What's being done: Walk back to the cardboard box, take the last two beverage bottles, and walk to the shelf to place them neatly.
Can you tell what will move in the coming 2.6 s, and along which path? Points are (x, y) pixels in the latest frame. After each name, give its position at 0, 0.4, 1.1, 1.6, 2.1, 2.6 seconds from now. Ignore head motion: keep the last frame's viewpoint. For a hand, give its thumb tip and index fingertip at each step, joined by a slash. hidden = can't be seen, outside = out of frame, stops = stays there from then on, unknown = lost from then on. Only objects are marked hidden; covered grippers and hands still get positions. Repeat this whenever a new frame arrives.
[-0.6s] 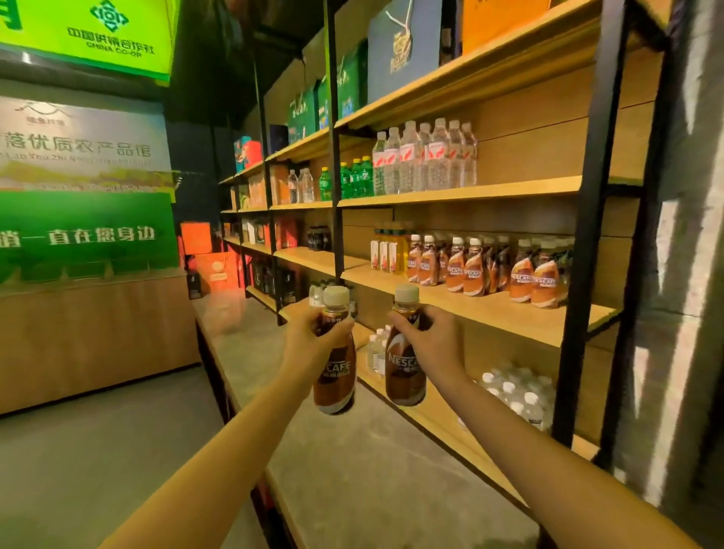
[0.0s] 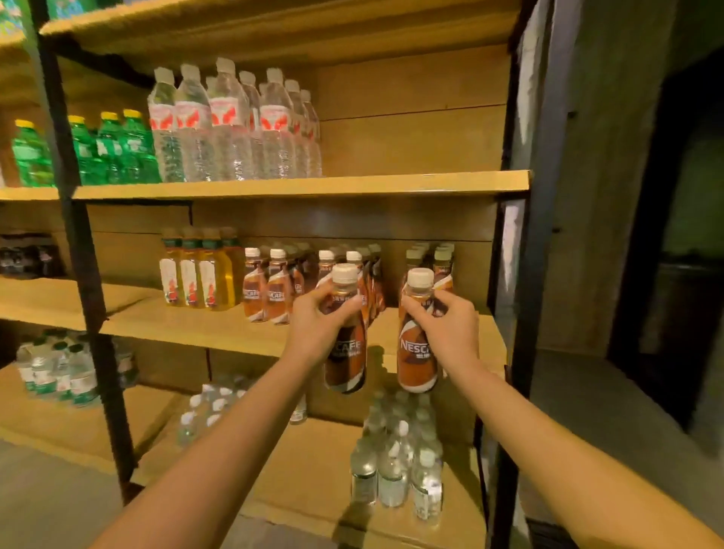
brown Nescafe coffee bottle: (345, 332) (377, 300) (402, 299) (406, 298) (413, 301) (414, 299)
brown Nescafe coffee bottle: (417, 333) (423, 304) (441, 302) stops
left hand: (363, 293)/(355, 282) (394, 270)/(392, 264) (413, 275)/(411, 268) (417, 324)/(407, 311) (421, 329)/(402, 328) (422, 325)/(402, 326)
right hand: (402, 293)/(413, 293) (416, 270)/(425, 271) (432, 274)/(444, 273) (427, 322)/(448, 317) (425, 328)/(447, 334) (429, 327)/(446, 327)

